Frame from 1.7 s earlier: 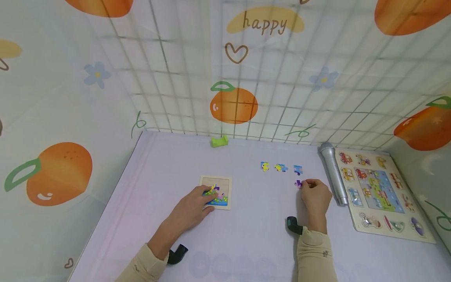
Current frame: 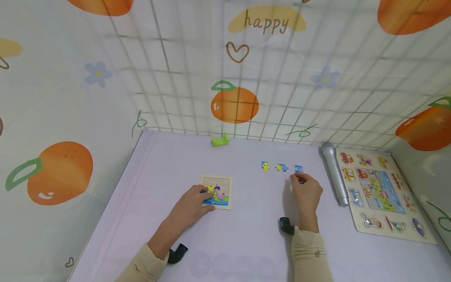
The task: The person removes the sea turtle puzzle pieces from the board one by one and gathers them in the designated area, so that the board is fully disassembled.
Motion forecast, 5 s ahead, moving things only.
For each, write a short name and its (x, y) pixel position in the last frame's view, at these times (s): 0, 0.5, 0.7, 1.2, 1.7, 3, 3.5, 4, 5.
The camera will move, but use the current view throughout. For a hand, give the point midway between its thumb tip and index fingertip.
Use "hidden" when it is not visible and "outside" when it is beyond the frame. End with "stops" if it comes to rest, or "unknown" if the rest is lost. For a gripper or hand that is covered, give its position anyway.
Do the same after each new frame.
green, yellow and purple puzzle piece: (216, 190) (216, 190) (216, 190) (216, 190) (216, 190) (221, 187) (245, 185) (267, 185) (282, 182)
right hand: (292, 175) (251, 177) (234, 181) (220, 188) (217, 189) (224, 183) (247, 182) (270, 180) (285, 178)

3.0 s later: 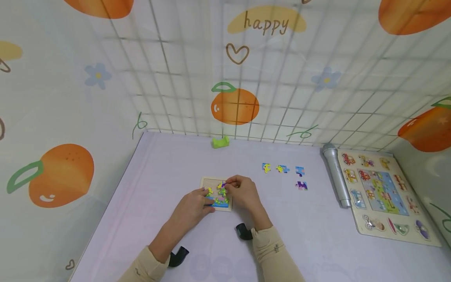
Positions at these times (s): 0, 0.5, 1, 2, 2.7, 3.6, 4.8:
green, yellow and purple puzzle piece: (221, 189) (246, 187) (268, 186) (283, 183) stops
right hand: (225, 185) (248, 183) (271, 182) (286, 180) stops

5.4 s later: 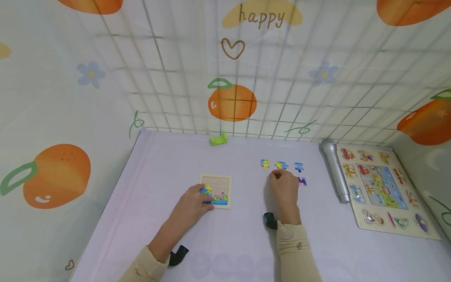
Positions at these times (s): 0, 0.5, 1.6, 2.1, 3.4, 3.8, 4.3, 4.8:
blue and yellow puzzle piece: (206, 189) (206, 189) (204, 189) (205, 189) (225, 180) (242, 177) (262, 176) (265, 177)
right hand: (270, 174) (242, 177) (206, 188) (207, 188) (228, 177) (244, 175) (264, 174) (267, 175)

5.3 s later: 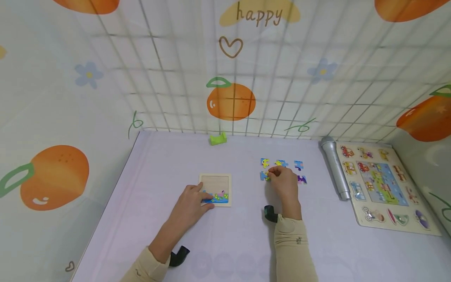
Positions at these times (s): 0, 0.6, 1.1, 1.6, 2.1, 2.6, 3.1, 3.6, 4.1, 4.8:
right hand: (267, 173) (266, 173) (266, 173) (267, 172) (267, 172) (263, 176) (264, 174) (260, 173) (227, 188) (221, 197)

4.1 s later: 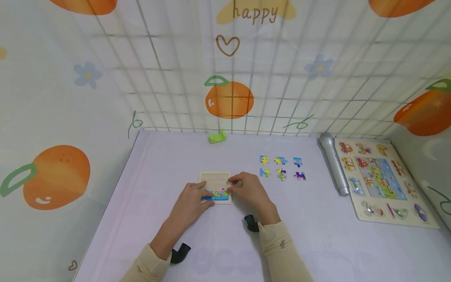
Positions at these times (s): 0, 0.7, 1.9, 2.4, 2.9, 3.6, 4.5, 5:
pink, green and blue corner puzzle piece: (224, 194) (225, 194) (223, 195) (224, 194) (240, 192) (282, 192) (304, 191) (303, 191)
right hand: (227, 185) (221, 195) (221, 194) (223, 191) (241, 190) (281, 187) (305, 186) (306, 188)

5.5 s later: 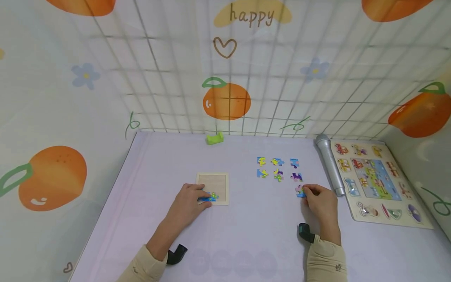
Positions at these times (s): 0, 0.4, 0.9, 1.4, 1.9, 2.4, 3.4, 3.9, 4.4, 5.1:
right hand: (302, 188) (301, 188) (302, 189) (302, 188) (289, 184) (267, 184) (219, 195) (213, 197) stops

